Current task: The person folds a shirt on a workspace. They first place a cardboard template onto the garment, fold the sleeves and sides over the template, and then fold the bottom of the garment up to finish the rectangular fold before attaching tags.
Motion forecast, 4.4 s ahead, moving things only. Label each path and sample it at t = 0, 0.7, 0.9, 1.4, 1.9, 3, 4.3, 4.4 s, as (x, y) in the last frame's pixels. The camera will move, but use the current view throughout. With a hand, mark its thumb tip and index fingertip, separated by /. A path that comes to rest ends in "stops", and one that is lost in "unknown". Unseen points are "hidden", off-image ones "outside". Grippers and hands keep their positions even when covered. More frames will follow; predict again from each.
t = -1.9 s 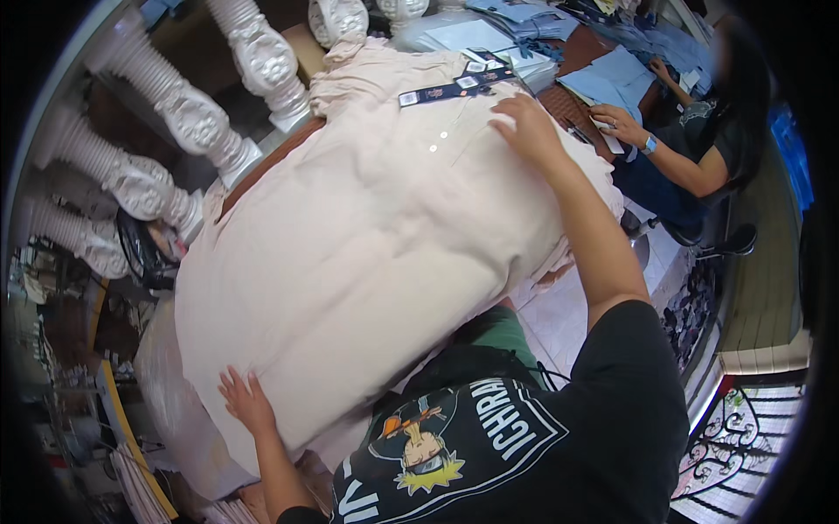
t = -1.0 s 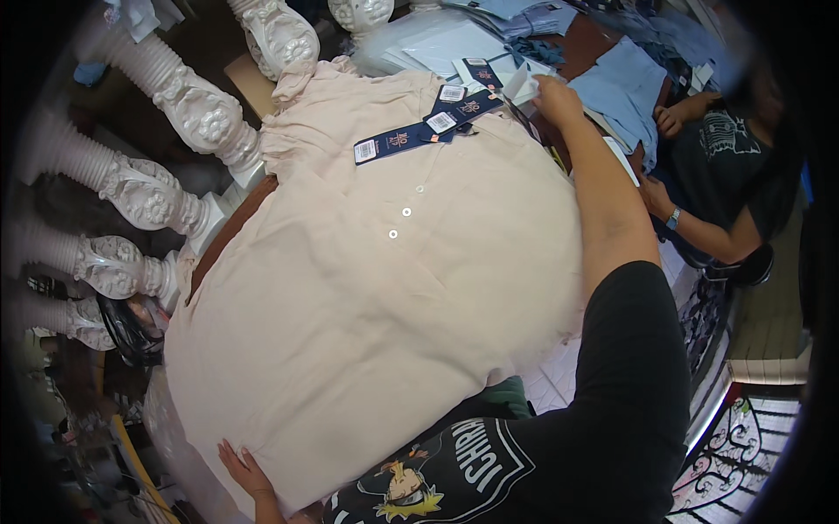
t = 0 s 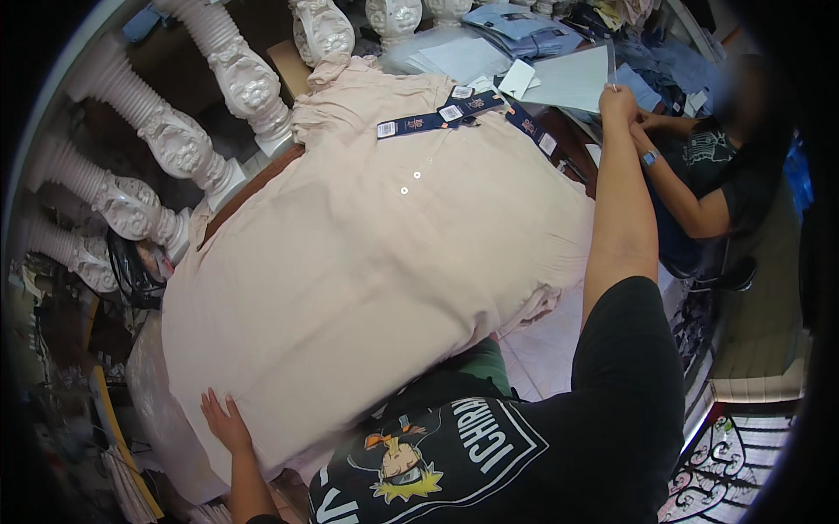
white and grey cardboard template: (566, 79) (563, 128) (412, 304) (353, 355) (309, 345) (295, 362) (293, 366) (295, 360)
clear plastic bag: (572, 79) (563, 122) (400, 308) (340, 361) (301, 352) (290, 367) stops
left hand: (227, 399)/(209, 389) (238, 348)/(215, 323) (270, 340)/(295, 307) (255, 352)/(268, 344) (221, 376)/(199, 368) (314, 370)/(290, 347) unknown
right hand: (606, 84)/(609, 88) (542, 18)/(531, 3) (313, 358)/(302, 350) (326, 364)/(320, 344) (375, 314)/(385, 302) (337, 330)/(344, 299) (361, 376)/(367, 372) (363, 376)/(371, 372)

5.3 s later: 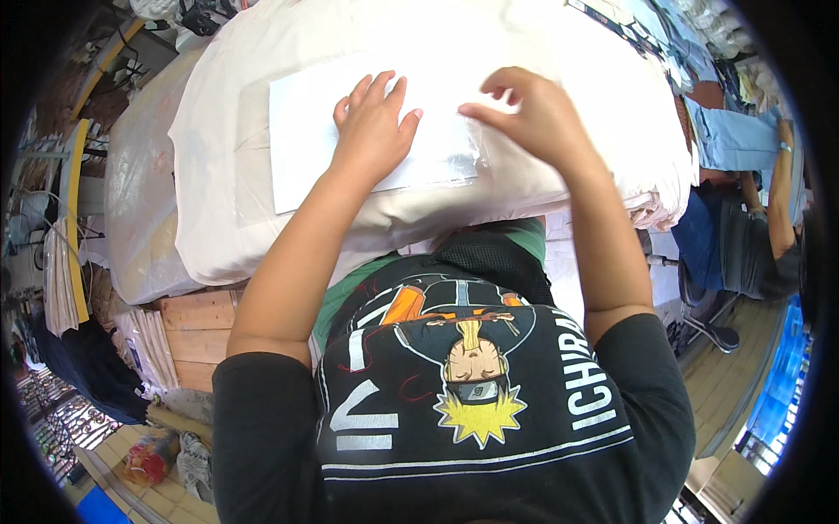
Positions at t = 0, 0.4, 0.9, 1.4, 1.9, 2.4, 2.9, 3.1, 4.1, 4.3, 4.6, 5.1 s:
white and grey cardboard template: (374, 131) (373, 131) (370, 132) (371, 130) (358, 128) (367, 119) (414, 91) (421, 99) (409, 106) stops
clear plastic bag: (367, 131) (372, 129) (361, 124) (376, 120) (359, 125) (355, 120) (189, 125) (84, 103) (473, 9) hidden outside outside
left hand: (417, 116)/(400, 83) (423, 117)/(406, 83) (435, 102)/(409, 65) (441, 109)/(419, 73) (439, 104)/(431, 102) (397, 85)/(358, 48) (109, 168)/(113, 165) (41, 194)/(44, 190) (371, 31)/(374, 12) unknown
right hand: (463, 112)/(494, 95) (494, 88)/(509, 96) (431, 74)/(456, 64) (527, 41)/(524, 45) (456, 102)/(459, 106) (456, 96)/(458, 95) (500, 93)/(498, 88) (484, 80)/(499, 58) (465, 92)/(451, 48) (468, 91)/(456, 61) (466, 80)/(459, 52) (437, 84)/(429, 64)

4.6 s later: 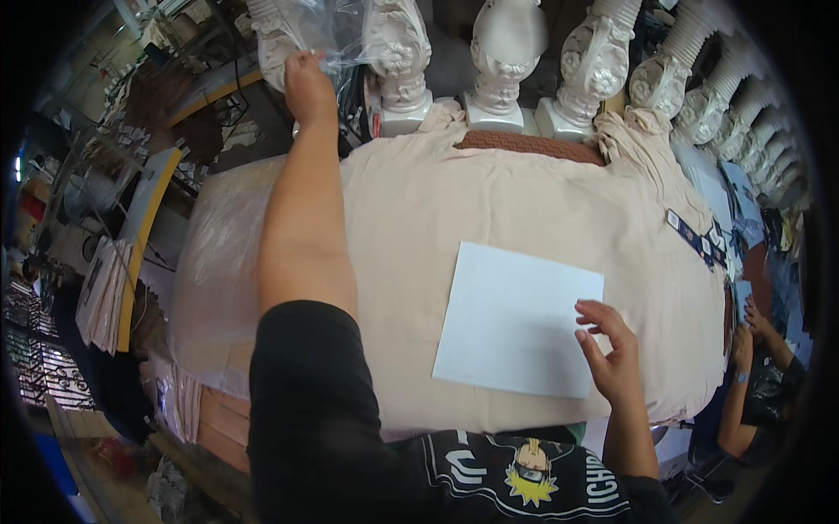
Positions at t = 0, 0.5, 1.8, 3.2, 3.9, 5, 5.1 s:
white and grey cardboard template: (519, 321) (519, 321) (522, 314) (374, 308) (365, 316) stops
clear plastic bag: (328, 29) (350, 34) (280, 139) hidden hidden hidden hidden
left hand: (316, 58)/(323, 57) (365, 74)/(363, 67) (457, 283)/(438, 269) (326, 351)/(304, 324) (397, 327)/(366, 292) (388, 303)/(352, 270) unknown
right hand: (579, 334)/(581, 306) (552, 322)/(551, 300) (598, 325)/(602, 310) (444, 275)/(457, 240) (446, 274)/(456, 245) (463, 271)/(471, 245) (471, 277)/(473, 258)

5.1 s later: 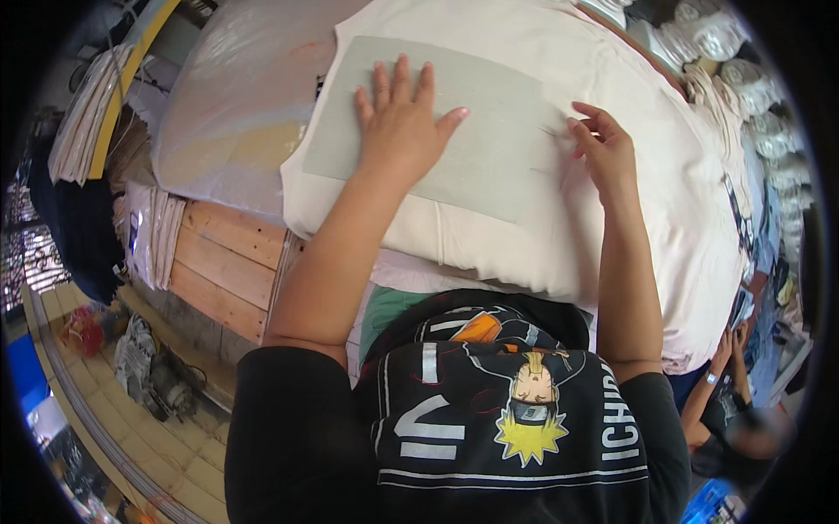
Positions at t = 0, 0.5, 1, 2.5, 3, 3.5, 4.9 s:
pale pink button shirt: (551, 164) (551, 164) (551, 164) (551, 164) (551, 164) (551, 164) (538, 180)
white and grey cardboard template: (437, 124) (429, 125) (430, 125) (426, 125) (426, 124) (440, 127) (365, 48)
right hand: (569, 123)/(570, 107) (534, 156)/(539, 176) (530, 162)/(538, 178) (526, 162)/(533, 179) (525, 164)/(530, 177) (601, 167)/(605, 193) (633, 355)/(629, 361)

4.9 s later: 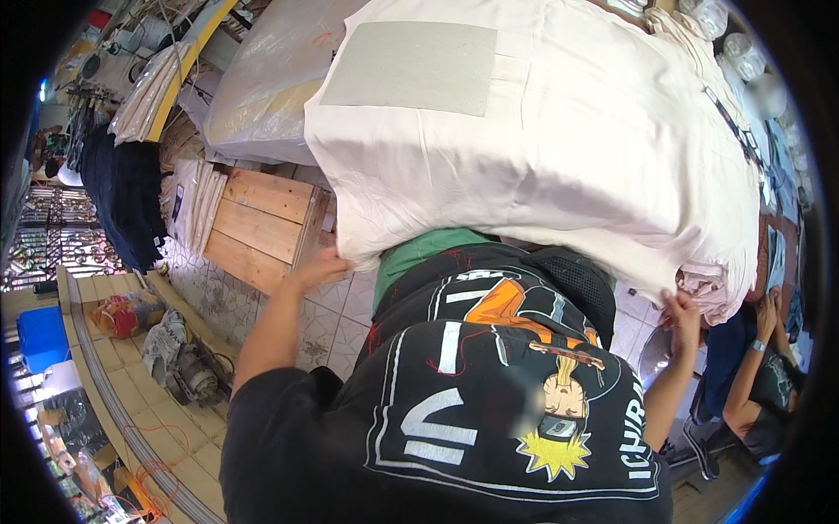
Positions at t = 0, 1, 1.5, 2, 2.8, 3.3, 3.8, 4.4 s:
pale pink button shirt: (537, 138) (535, 76) (562, 89) (536, 83) (533, 70) (540, 73) (532, 70) (517, 72)
left hand: (351, 263)/(356, 249) (353, 46)/(338, 36) (419, 19)/(422, 8) outside (345, 62)/(331, 58) (388, 33)/(376, 30) (366, 31)/(365, 18) unknown
right hand: (666, 291)/(664, 301) (715, 145)/(715, 138) (708, 133)/(711, 132) (709, 114)/(712, 111) (712, 176)/(720, 181) (683, 108)/(677, 87) (679, 81)/(681, 74) (511, 14)/(516, 20)

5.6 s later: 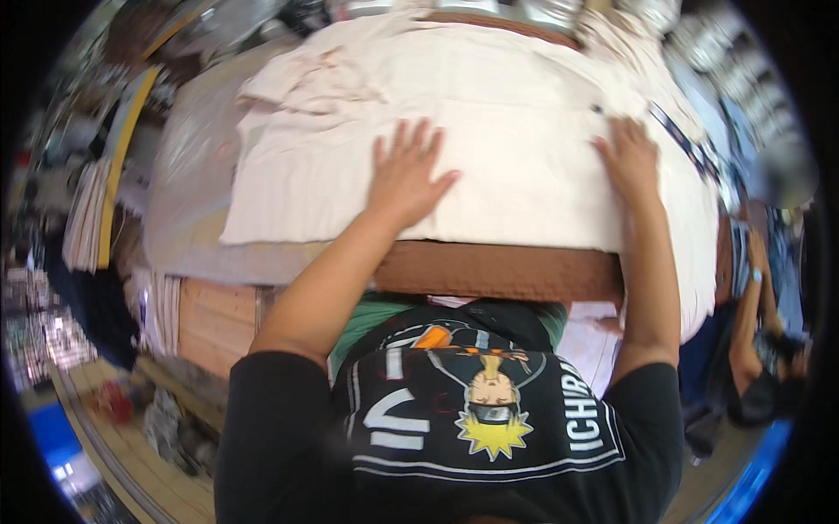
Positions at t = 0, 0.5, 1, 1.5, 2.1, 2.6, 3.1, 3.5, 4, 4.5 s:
pale pink button shirt: (452, 138) (422, 130) (380, 140) (379, 135) (384, 140) (372, 143) (394, 142) (417, 138) (417, 135) (397, 147)
left hand: (455, 176)/(436, 132) (247, 104)/(245, 82) outside (272, 14)/outside (285, 69)/(295, 54) (235, 50)/(218, 15) (429, 228)/(422, 180) (322, 135)/(314, 129) (316, 129)/(310, 128) (247, 157)/(245, 146)
right hand: (599, 142)/(612, 117) (479, 112)/(470, 85) (298, 61)/(303, 29) (316, 4)/outside (340, 13)/outside outside (515, 140)/(508, 116) (491, 144)/(492, 144) (486, 127)/(494, 106) (482, 122)/(487, 83)

